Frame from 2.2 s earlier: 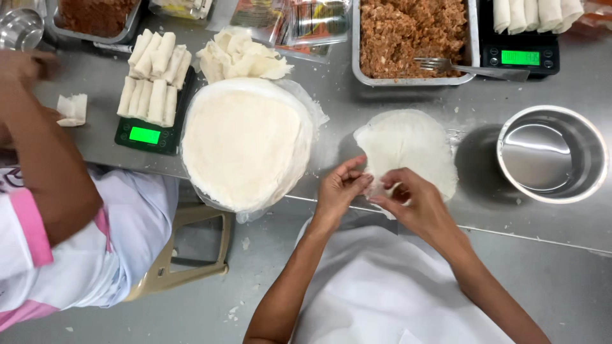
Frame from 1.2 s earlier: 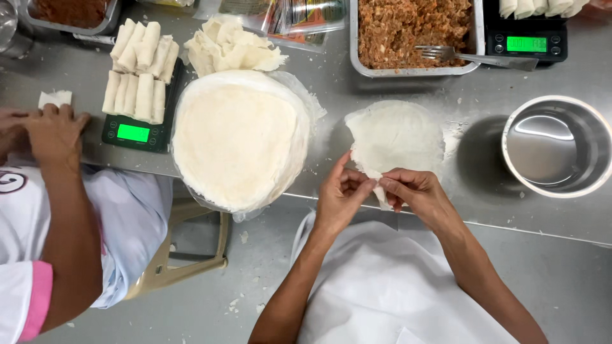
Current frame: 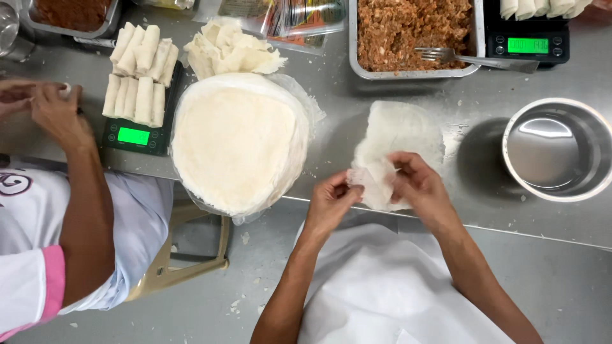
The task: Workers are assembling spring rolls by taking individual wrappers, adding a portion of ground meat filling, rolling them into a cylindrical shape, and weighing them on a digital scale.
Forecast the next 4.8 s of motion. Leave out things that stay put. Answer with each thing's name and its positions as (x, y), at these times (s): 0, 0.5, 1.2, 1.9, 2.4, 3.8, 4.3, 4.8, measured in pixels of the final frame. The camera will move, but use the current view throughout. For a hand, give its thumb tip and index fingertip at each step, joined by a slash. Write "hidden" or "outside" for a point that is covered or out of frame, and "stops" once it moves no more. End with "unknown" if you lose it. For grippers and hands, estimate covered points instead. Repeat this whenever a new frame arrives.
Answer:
thin white spring roll wrapper: (398, 153) (392, 161) (388, 182) (400, 164) (400, 154) (407, 157) (392, 154) (392, 154)
metal fork: (473, 60) (473, 60) (473, 60) (473, 60) (473, 60) (476, 58) (487, 53) (422, 168)
left hand: (364, 191)/(359, 169) (352, 175)/(357, 150) (362, 184)/(377, 144) (331, 159)/(341, 136) (365, 166)/(373, 158) (373, 163)/(372, 157) (391, 185)/(378, 156) (386, 193)/(363, 139)
right hand: (389, 177)/(389, 159) (412, 165)/(403, 154) (389, 163)/(384, 143) (451, 123)/(461, 123) (440, 122)/(430, 130) (479, 59)/(476, 45) (501, 52)/(482, 47) (438, 175)/(422, 165)

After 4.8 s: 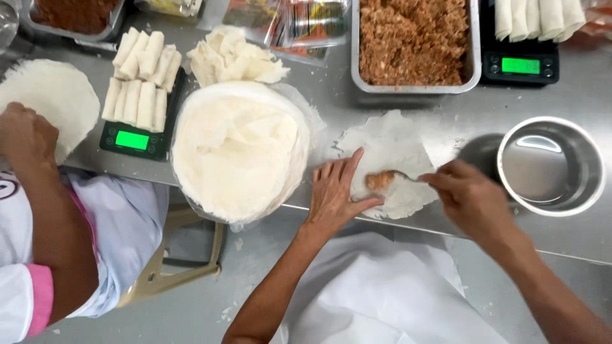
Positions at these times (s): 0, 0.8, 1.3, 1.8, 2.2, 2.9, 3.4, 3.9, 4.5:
thin white spring roll wrapper: (387, 164) (387, 164) (387, 151) (388, 148) (381, 149) (377, 164) (377, 164) (375, 165) (380, 162)
metal fork: (419, 179) (446, 144) (470, 57) stops
left hand: (384, 203)/(362, 150) (383, 230)/(371, 193) (375, 150)/(374, 149) (391, 177)/(389, 169) (385, 194)/(383, 172) (391, 201)/(380, 181) (394, 203)/(381, 179) (389, 204)/(379, 182) (375, 172)/(377, 166)
right hand: (435, 186)/(419, 176) (476, 155)/(459, 151) (399, 157)/(382, 145) (406, 176)/(413, 175) (403, 183)/(398, 163) (421, 154)/(407, 135) (485, 159)/(465, 140) (404, 135)/(374, 131) (392, 176)/(387, 171)

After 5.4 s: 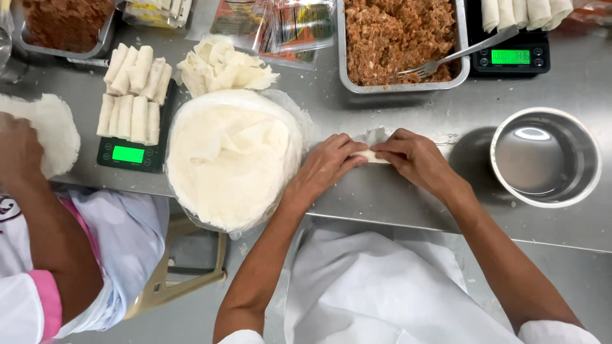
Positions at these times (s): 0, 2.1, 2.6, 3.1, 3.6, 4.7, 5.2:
thin white spring roll wrapper: (373, 153) (505, 3) (524, 5) stops
thin white spring roll wrapper: (238, 149) (232, 156) (383, 181) (424, 160) (427, 172) (378, 153) (378, 153)
metal fork: (458, 54) (458, 54) (458, 54) (458, 54) (458, 54) (455, 70) (413, 163)
left hand: (364, 158)/(366, 150) (254, 179)/(255, 171) (336, 149)/(332, 115) (400, 135)/(429, 106) (386, 149)/(395, 132) (378, 190)/(353, 146) (367, 192)/(335, 138)
right hand: (381, 157)/(375, 150) (466, 32)/(463, 26) (412, 155)/(405, 147) (435, 129)/(424, 124) (465, 155)/(453, 147) (474, 69)/(458, 72) (437, 173)/(416, 164)

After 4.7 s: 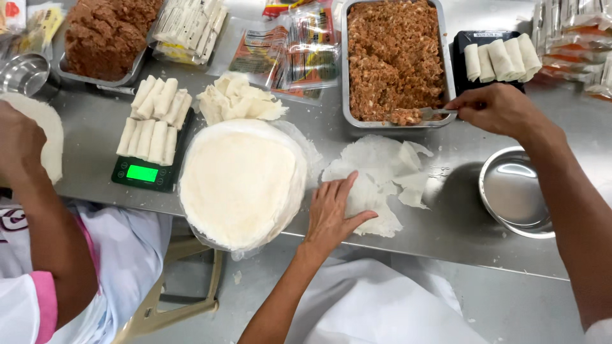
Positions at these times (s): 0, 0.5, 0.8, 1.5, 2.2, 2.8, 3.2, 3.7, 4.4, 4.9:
thin white spring roll wrapper: (377, 182) (377, 182) (377, 182) (379, 172) (378, 167) (368, 165) (370, 194) stops
metal fork: (446, 112) (410, 192) (413, 213) (436, 91) stops
left hand: (377, 216)/(354, 174) (367, 218)/(338, 166) (363, 201)/(347, 168) (356, 169)/(357, 167) (379, 198)/(380, 185) (331, 194)/(333, 184) (365, 214)/(375, 205) (387, 233)/(379, 206) (390, 234)/(371, 197) (388, 232)/(372, 198)
right hand: (462, 112)/(448, 114) (432, 202)/(413, 193) (421, 217)/(408, 213) (390, 166)/(378, 160) (411, 194)/(425, 181) (377, 192)/(372, 183) (384, 232)/(373, 224) (404, 177)/(397, 162) (381, 206)/(373, 201) (534, 190)/(510, 173)

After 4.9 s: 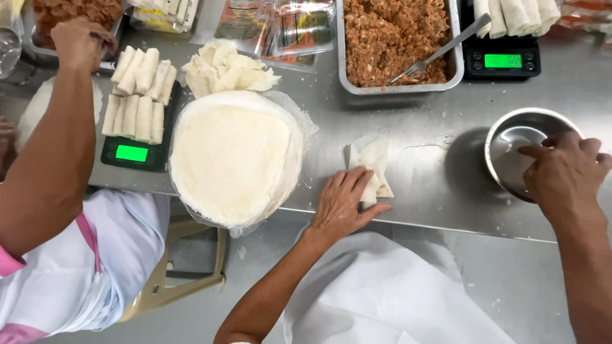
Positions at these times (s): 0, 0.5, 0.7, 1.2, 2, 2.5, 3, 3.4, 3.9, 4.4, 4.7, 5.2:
thin white spring roll wrapper: (370, 168) (370, 171) (369, 174) (370, 166) (371, 156) (372, 155) (369, 159) (371, 155) (369, 152) (365, 148) (363, 148) (381, 164)
left hand: (388, 206)/(372, 171) (389, 211)/(372, 172) (366, 215)/(366, 166) (362, 172)/(368, 165) (367, 166)/(369, 163) (369, 166)/(371, 160) (369, 163)/(369, 158) (367, 163)/(368, 153) (365, 154)/(365, 146) (366, 156)/(363, 139) (365, 156)/(361, 132) (372, 166)/(376, 144)
right hand: (543, 158)/(518, 140) (407, 144)/(377, 129) (391, 199)/(386, 169) (380, 173)/(380, 168) (379, 174)/(376, 162) (379, 173)/(373, 163) (382, 161)/(374, 157) (379, 156)/(373, 152) (381, 151)/(371, 146) (370, 150)/(362, 144) (367, 148)/(360, 144) (382, 177)/(377, 156)

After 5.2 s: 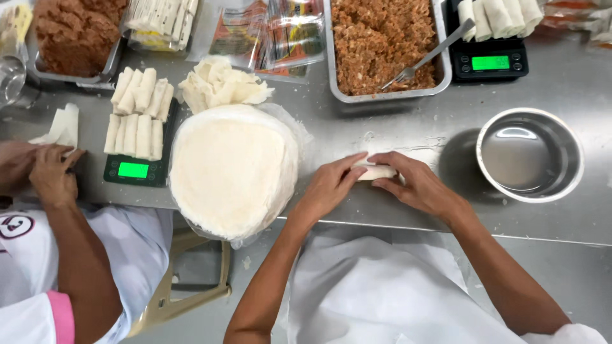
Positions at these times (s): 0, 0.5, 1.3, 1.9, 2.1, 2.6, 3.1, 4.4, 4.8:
thin white spring roll wrapper: (374, 171) (487, 29) (478, 28) stops
thin bunch of round wrappers: (232, 170) (232, 170) (230, 175) (227, 164) (232, 67) (329, 178) (351, 181) (353, 182) (362, 185)
left hand: (365, 174)/(368, 151) (343, 179)/(332, 146) (234, 188)/(235, 186) (239, 198)/(184, 196) (231, 204)/(189, 195) (327, 200)/(313, 176) (297, 186)/(319, 170) (348, 222)/(326, 186) (342, 220)/(335, 186)
right hand: (375, 184)/(369, 163) (491, 51)/(495, 40) (286, 193)/(280, 184) (236, 122)/(239, 131) (263, 30)/(264, 29) (337, 175)/(327, 182) (415, 193)/(386, 198) (366, 212)/(360, 211) (366, 183)/(358, 173)

